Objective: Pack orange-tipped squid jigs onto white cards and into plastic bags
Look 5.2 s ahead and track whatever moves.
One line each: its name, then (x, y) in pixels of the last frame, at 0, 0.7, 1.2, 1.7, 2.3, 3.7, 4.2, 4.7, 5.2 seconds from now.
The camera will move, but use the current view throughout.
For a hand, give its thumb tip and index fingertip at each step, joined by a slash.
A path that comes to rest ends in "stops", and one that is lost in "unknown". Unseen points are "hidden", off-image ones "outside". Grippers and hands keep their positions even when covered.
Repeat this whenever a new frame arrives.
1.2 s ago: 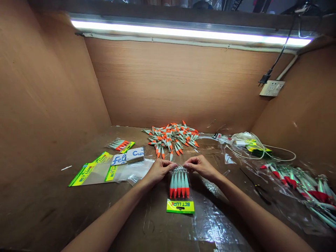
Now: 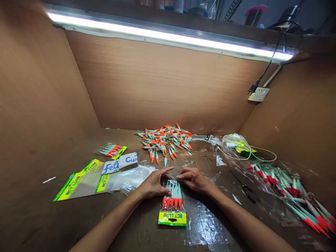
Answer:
filled BCT Lure bag of squid jigs: (173, 204) (166, 208) (169, 208) (168, 208) (167, 212) (175, 206) (105, 138) (90, 148) (90, 148)
white card sleeve with blue lettering: (121, 164) (121, 164) (121, 164) (121, 164) (121, 164) (121, 164) (121, 164) (127, 161) (129, 161)
orange-tipped squid jig: (165, 161) (165, 161) (165, 161) (165, 161) (165, 161) (165, 161) (165, 161) (165, 164) (164, 168)
left hand: (172, 197)/(174, 167) (173, 180)/(174, 169) (172, 213)/(161, 176) (165, 187)/(162, 193) (162, 193)/(159, 199) (171, 190)/(170, 195) (116, 148)/(123, 147) (129, 166)/(129, 149) (132, 166)/(132, 149)
right hand: (180, 180)/(176, 181) (193, 195)/(182, 192) (187, 197)/(178, 184) (171, 218)/(166, 197) (170, 219)/(163, 198) (182, 187)/(176, 197) (187, 180)/(185, 171) (160, 168)/(153, 166) (167, 163)/(163, 165)

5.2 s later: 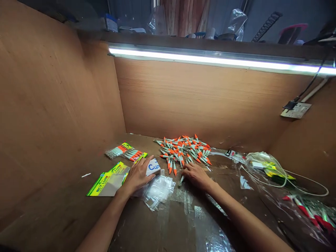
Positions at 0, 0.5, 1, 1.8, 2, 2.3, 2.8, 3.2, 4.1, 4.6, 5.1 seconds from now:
white card sleeve with blue lettering: (150, 167) (181, 200) (195, 221) (190, 185) (189, 185) (190, 187) (187, 193) (191, 195) (191, 197) (189, 195) (192, 196)
orange-tipped squid jig: (182, 179) (210, 184) (219, 173) (211, 181) (209, 182) (209, 188) (203, 197) (198, 205) stops
orange-tipped squid jig: hidden hidden hidden hidden hidden hidden hidden hidden (198, 160) (199, 194) (199, 199)
left hand: (152, 173)/(153, 156) (175, 188)/(186, 183) (199, 203)/(217, 208) (174, 192)/(179, 171) (174, 193)/(179, 172) (177, 196)/(180, 175) (180, 206)/(184, 183) (181, 206)/(184, 183) (181, 209)/(184, 182) stops
right hand: (186, 174)/(182, 176) (215, 187)/(208, 183) (225, 180)/(222, 178) (220, 186)/(216, 178) (220, 187)/(215, 180) (217, 190)/(212, 187) (200, 204)/(196, 206) (196, 157)/(195, 159) (200, 155)/(198, 156) (198, 195)/(197, 198) (195, 163)/(195, 167)

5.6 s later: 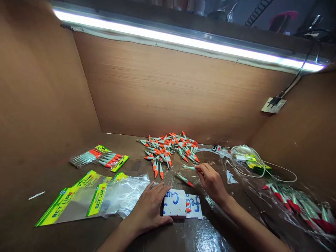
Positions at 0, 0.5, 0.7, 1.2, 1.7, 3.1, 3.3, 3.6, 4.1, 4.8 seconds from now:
orange-tipped squid jig: (191, 168) (186, 192) (195, 189) (192, 195) (189, 201) stops
orange-tipped squid jig: (185, 180) (185, 180) (185, 180) (185, 180) (191, 172) (188, 196) stops
orange-tipped squid jig: hidden hidden hidden hidden hidden hidden hidden (180, 136) (191, 146) (193, 191)
right hand: (198, 171)/(195, 170) (195, 199)/(193, 197) (202, 191)/(199, 190) (188, 197)/(186, 198) (197, 176)/(195, 175) (159, 147)/(159, 143) (161, 142)/(161, 139) (179, 135)/(177, 134) (193, 146)/(193, 148) (194, 190)/(193, 190)

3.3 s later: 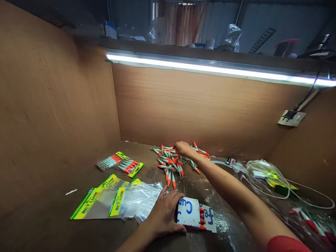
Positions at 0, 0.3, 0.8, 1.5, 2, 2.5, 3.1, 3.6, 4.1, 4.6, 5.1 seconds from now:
white card sleeve with blue lettering: (194, 214) (194, 214) (194, 214) (199, 214) (197, 215) (198, 216) (204, 209) (211, 216) (199, 230) (200, 227) (200, 226)
clear bag with yellow-green header: (134, 202) (134, 202) (134, 202) (134, 202) (134, 202) (134, 202) (147, 202) (152, 195) (161, 207) (162, 209) (163, 206)
orange-tipped squid jig: (202, 228) (202, 228) (202, 228) (202, 228) (202, 228) (202, 228) (203, 212) (204, 200) (192, 214) (189, 212) (188, 211)
orange-tipped squid jig: (202, 222) (202, 222) (202, 222) (202, 222) (202, 222) (202, 222) (203, 213) (203, 205) (192, 220) (189, 217) (187, 216)
orange-tipped squid jig: (202, 216) (202, 216) (202, 216) (202, 216) (202, 216) (202, 216) (202, 212) (201, 209) (192, 226) (188, 223) (186, 222)
orange-tipped squid jig: (202, 210) (202, 210) (202, 210) (202, 210) (202, 210) (202, 210) (200, 212) (199, 214) (189, 232) (187, 230) (185, 227)
orange-tipped squid jig: hidden (194, 146) (204, 156) (208, 203) (205, 205) (207, 207) (202, 213) (199, 219) (189, 239) (188, 234) (188, 230)
left hand: (188, 234)/(186, 197) (188, 235)/(187, 197) (186, 236)/(187, 197) (190, 234)/(189, 197) (189, 234)/(189, 198) (188, 235)/(190, 196) (155, 181)/(155, 183) (175, 196)/(178, 197) (182, 208)/(187, 197) (184, 227)/(186, 226) (181, 219)/(185, 222)
right hand: (174, 151)/(174, 147) (192, 144)/(190, 143) (206, 156)/(206, 158) (208, 202)/(207, 202) (207, 206)/(205, 206) (206, 204)/(201, 199) (221, 237)/(212, 240) (223, 233)/(212, 202) (219, 251)/(201, 216) (213, 250)/(202, 205) (211, 247)/(200, 205)

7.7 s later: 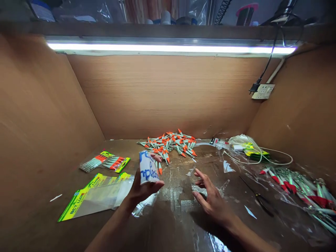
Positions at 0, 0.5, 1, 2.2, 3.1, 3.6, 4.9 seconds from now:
white card sleeve with blue lettering: (149, 167) (132, 184) hidden (156, 170) (199, 167) stops
clear bag with yellow-green header: (153, 171) (148, 176) hidden (161, 206) (167, 213) (174, 214) (169, 214)
orange-tipped squid jig: hidden hidden hidden (165, 197) (174, 204) (183, 206) (179, 212)
orange-tipped squid jig: hidden hidden hidden (162, 202) (170, 208) (179, 209) (174, 211)
orange-tipped squid jig: hidden hidden hidden (159, 199) (166, 205) (177, 205) (172, 207)
orange-tipped squid jig: hidden hidden hidden (157, 202) (164, 204) (173, 200) (169, 207)
orange-tipped squid jig: hidden hidden hidden (152, 206) (160, 208) (169, 200) hidden
left hand: (157, 165)/(154, 162) (155, 173)/(152, 163) unknown
right hand: (196, 189)/(196, 169) (197, 189)/(195, 169) (196, 191)/(193, 171) (158, 165)/(152, 153) (171, 174)/(171, 172) (190, 178)/(192, 181) (188, 191)/(184, 189)

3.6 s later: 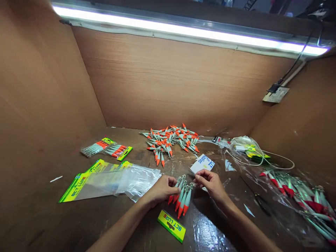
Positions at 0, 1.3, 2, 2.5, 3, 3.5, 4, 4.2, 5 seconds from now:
clear bag with yellow-green header: (177, 208) (172, 208) (173, 205) (173, 203) (174, 203) (172, 204) (172, 202) (173, 202) (172, 204)
orange-tipped squid jig: (187, 201) (181, 206) (181, 207) (183, 204) (180, 206) stops
orange-tipped squid jig: (183, 204) (176, 205) (177, 204) (178, 201) (177, 202) (175, 204) stops
orange-tipped squid jig: (177, 195) (172, 201) (173, 199) (177, 196) (180, 193) (174, 199) stops
orange-tipped squid jig: (173, 194) hidden hidden (180, 186) (178, 187) (181, 189) (181, 189) (182, 190) (178, 192)
left hand: (182, 192)/(180, 192) (176, 189)/(177, 185) (180, 186)/(180, 182) (180, 188)/(181, 179) (180, 185)/(180, 178) (180, 187)/(181, 178) (181, 186)/(180, 176) (182, 187)/(182, 176) (177, 186)/(178, 184)
right hand: (195, 175)/(196, 178) (191, 187)/(188, 184) (192, 188)/(189, 186) (194, 187)/(192, 187) (192, 189)/(191, 188) (192, 189)/(190, 188) (192, 188)/(191, 188) (192, 186)/(193, 193) (194, 188)/(191, 189)

